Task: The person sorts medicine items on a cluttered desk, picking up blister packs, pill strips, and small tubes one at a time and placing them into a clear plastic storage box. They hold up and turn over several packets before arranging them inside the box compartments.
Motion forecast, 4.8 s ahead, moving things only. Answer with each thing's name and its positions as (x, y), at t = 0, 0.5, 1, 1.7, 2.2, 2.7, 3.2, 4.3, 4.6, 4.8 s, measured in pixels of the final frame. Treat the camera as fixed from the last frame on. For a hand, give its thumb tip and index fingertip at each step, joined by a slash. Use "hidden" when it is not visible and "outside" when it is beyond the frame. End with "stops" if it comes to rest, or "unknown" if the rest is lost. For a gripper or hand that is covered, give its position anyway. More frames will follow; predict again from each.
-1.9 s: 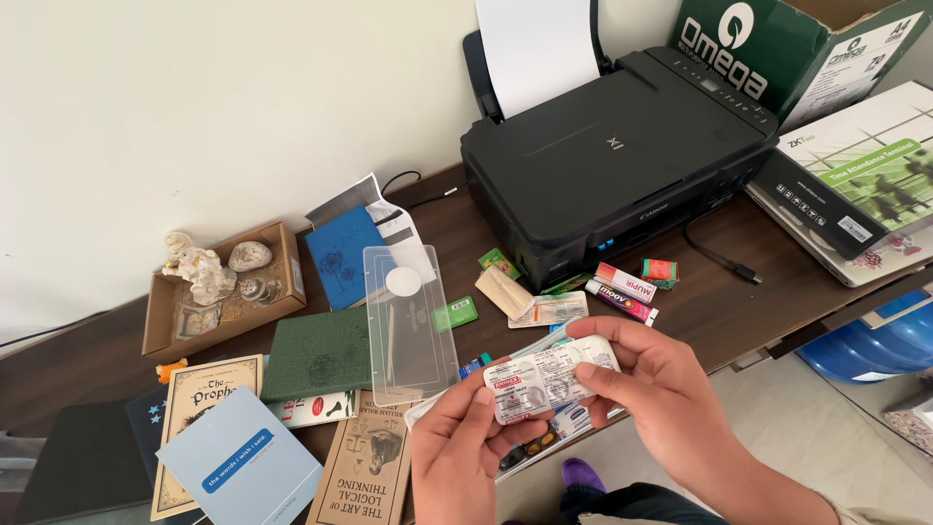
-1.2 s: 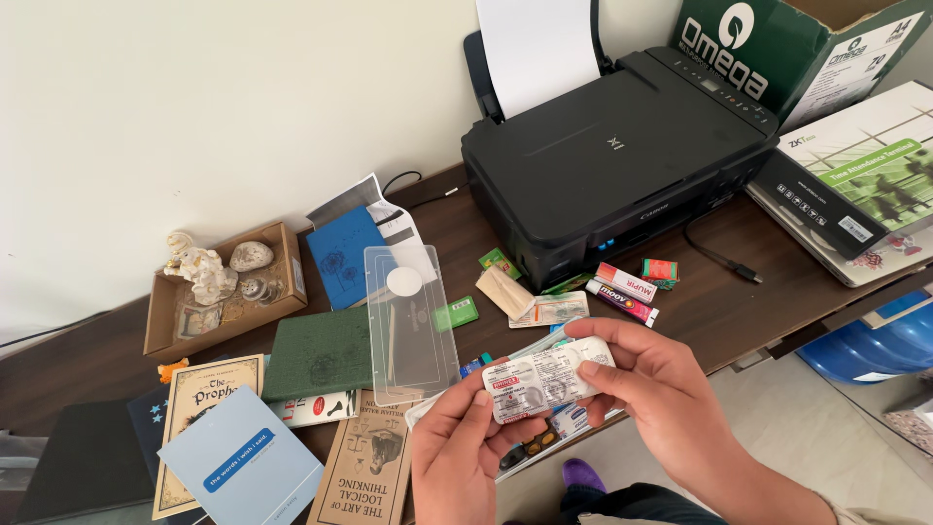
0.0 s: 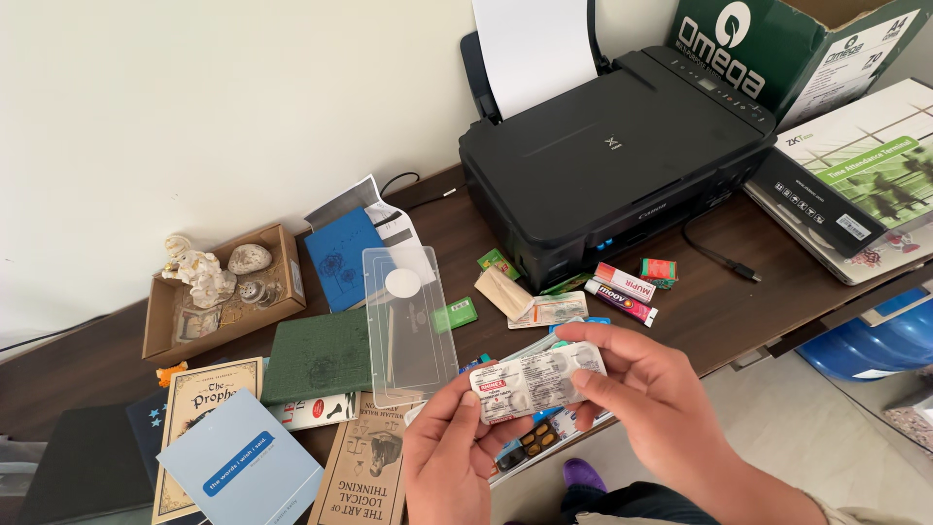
blister pack of pale green pills: (536, 382) (542, 357) (531, 357) (534, 366) (526, 359) (528, 378) (533, 373) hidden hidden hidden
blue blister pack: (590, 324) (590, 324) (590, 324) (590, 324) (590, 324) (590, 324) (590, 324) (583, 341) (596, 327) (573, 277)
left hand: (466, 396)/(485, 364) (517, 394)/(505, 368) (533, 385)/(528, 363) (484, 388)/(498, 379) (485, 383)/(491, 376) (506, 389)/(495, 386) (519, 397)/(514, 393) (569, 374)/(563, 347) (556, 369)/(552, 342) (538, 314)/(525, 299)
right hand: (580, 374)/(558, 335) (573, 374)/(572, 317) (560, 397)/(541, 353) (582, 356)/(573, 329) (575, 341)/(571, 333) (568, 371)/(562, 364) (567, 381)/(552, 362) (590, 357)/(593, 336) (599, 336)/(601, 325) (596, 284)/(591, 274)

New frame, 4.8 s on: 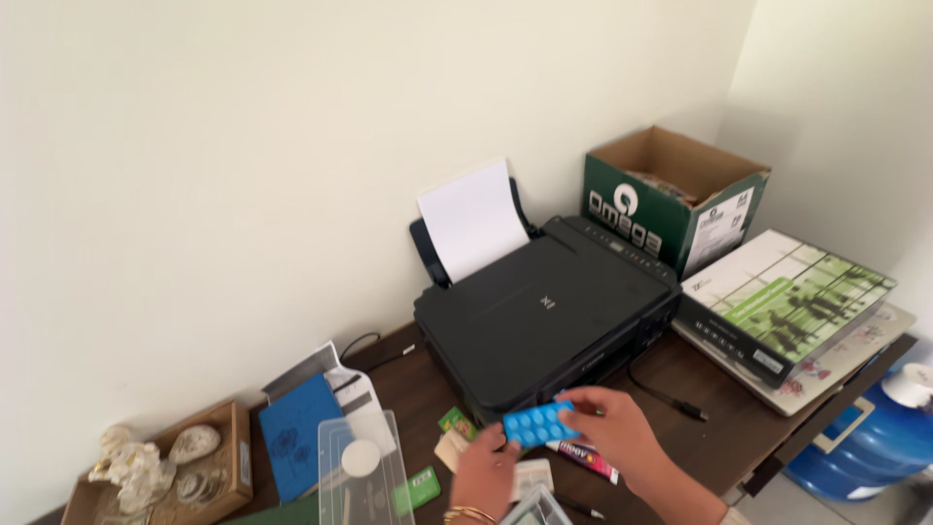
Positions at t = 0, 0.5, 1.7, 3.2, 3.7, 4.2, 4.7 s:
blue blister pack: (539, 424) (460, 263) (413, 208) (383, 274) (389, 278) (392, 362) (416, 401)
left hand: (514, 444)/(500, 428) (384, 303)/(410, 297) (336, 240)/(317, 204) (338, 309)/(357, 293) (345, 311)/(366, 312) (364, 389)/(380, 388) (396, 427)/(408, 423)
right hand: (563, 414)/(558, 402) (535, 240)/(512, 232) (474, 168)/(464, 177) (462, 261)/(465, 242) (467, 260)/(470, 242) (447, 351)/(450, 337) (452, 393)/(457, 380)

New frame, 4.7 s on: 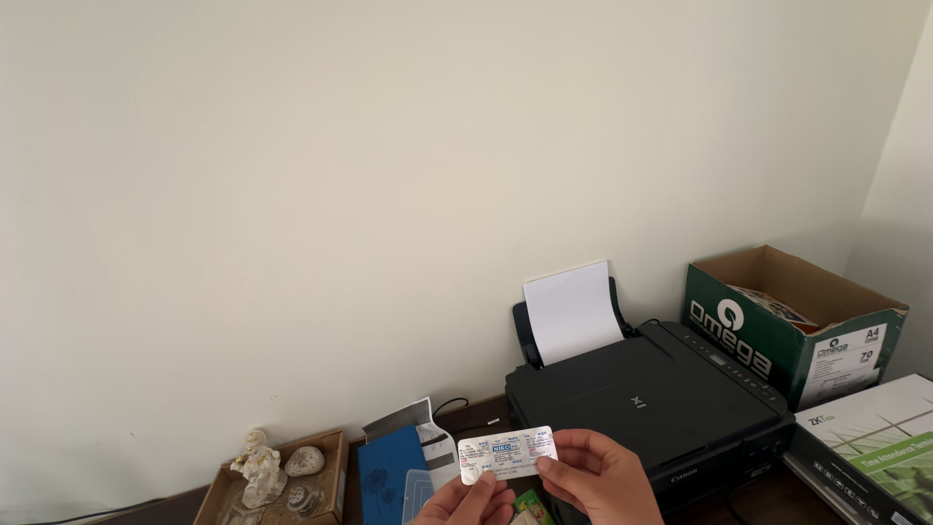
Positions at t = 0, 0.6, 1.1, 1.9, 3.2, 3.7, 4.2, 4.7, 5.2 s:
blue blister pack: (507, 455) (513, 471) (517, 520) outside outside outside stops
silver blister pack: hidden hidden hidden outside outside outside outside (581, 511) (571, 507)
left hand: (485, 475)/(493, 475) (492, 488)/(497, 490) outside outside outside outside outside outside/(579, 524) (552, 510)/(552, 508)
right hand: (545, 454)/(547, 445) (558, 464)/(556, 460) (539, 524)/(549, 515) outside outside outside outside (620, 520)/(612, 512) (600, 505)/(589, 485)

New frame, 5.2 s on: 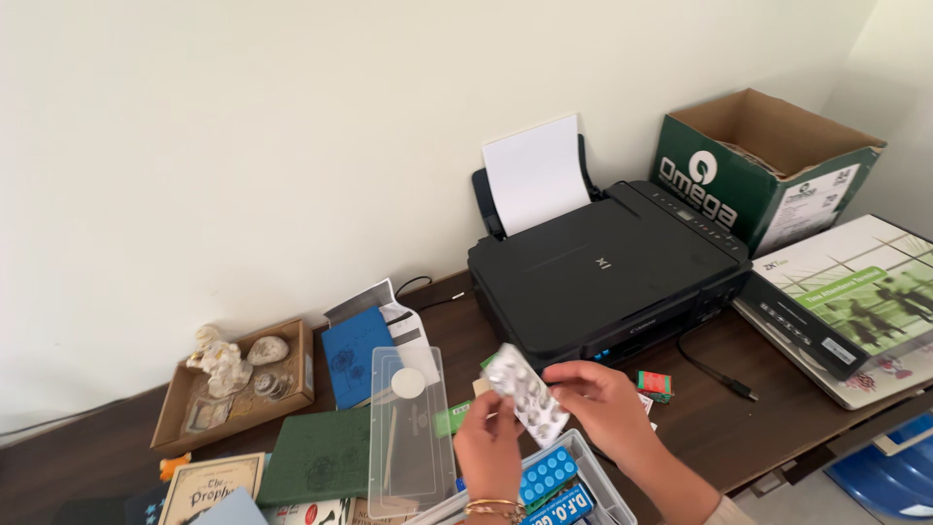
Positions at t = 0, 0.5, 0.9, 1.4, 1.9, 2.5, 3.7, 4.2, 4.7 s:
silver blister pack: (526, 394) (499, 404) (509, 431) (515, 422) (501, 500) stops
left hand: (508, 399)/(508, 397) (473, 421)/(477, 409) (476, 423)/(476, 407) (472, 447)/(471, 437) (465, 520)/(454, 518) (472, 521)/(461, 519) (480, 506)/(468, 498) stops
right hand: (553, 389)/(544, 373) (552, 406)/(544, 402) (534, 494)/(518, 465) (572, 427)/(563, 419) (576, 461)/(569, 448) (575, 468)/(557, 463) (556, 484)/(551, 486) (549, 481)/(538, 477) (547, 478)/(529, 477)

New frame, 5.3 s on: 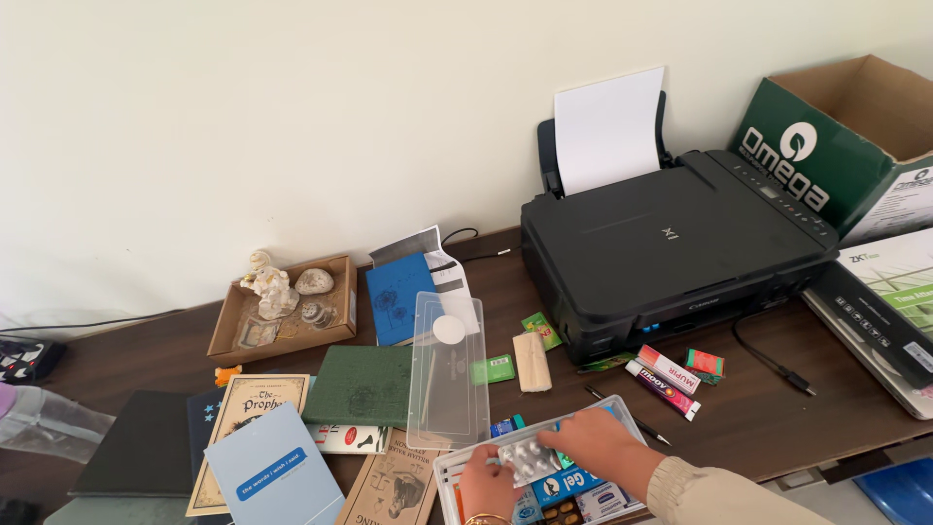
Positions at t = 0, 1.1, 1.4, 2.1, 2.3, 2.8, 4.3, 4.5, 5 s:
purple Moov ointment tube: (663, 389) (663, 389) (663, 389) (663, 389) (663, 389) (652, 386) (637, 380) (594, 390) (582, 419)
left hand: (513, 467)/(506, 456) (529, 479)/(520, 473) (533, 487)/(519, 477) (549, 482)/(542, 443) (542, 474)/(539, 438) (612, 448)/(616, 411) (588, 436)/(593, 407) (564, 396)/(556, 391) (534, 430)/(535, 412)
right hand: (571, 446)/(549, 441) (622, 464)/(602, 447) (608, 456)/(587, 433) (602, 454)/(593, 435) (606, 434)/(612, 421) (660, 428)/(665, 399) (640, 387)/(642, 377) (624, 381)/(610, 381) (596, 437)/(597, 404)

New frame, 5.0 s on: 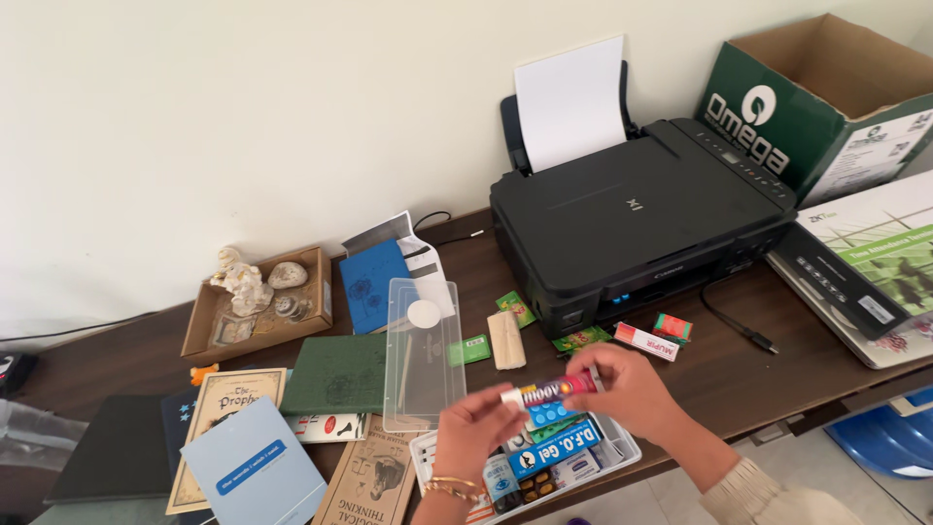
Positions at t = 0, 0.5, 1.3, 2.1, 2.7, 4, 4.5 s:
purple Moov ointment tube: (553, 391) (563, 471) (562, 474) (564, 465) stops
white and orange Mupir carton: (646, 341) (646, 341) (646, 341) (646, 341) (632, 347) (516, 424) (516, 417)
left hand: (509, 406)/(510, 389) (537, 496)/(529, 485) (526, 480)/(516, 475) (563, 448)/(556, 432) (595, 416)/(597, 391) (507, 398)/(509, 384) (480, 437)/(479, 409)
right hand: (567, 407)/(567, 375) (592, 455)/(568, 448) (592, 447)/(584, 445) (640, 378)/(643, 363) (637, 382)/(650, 353) (539, 402)/(524, 374) (554, 398)/(548, 392)

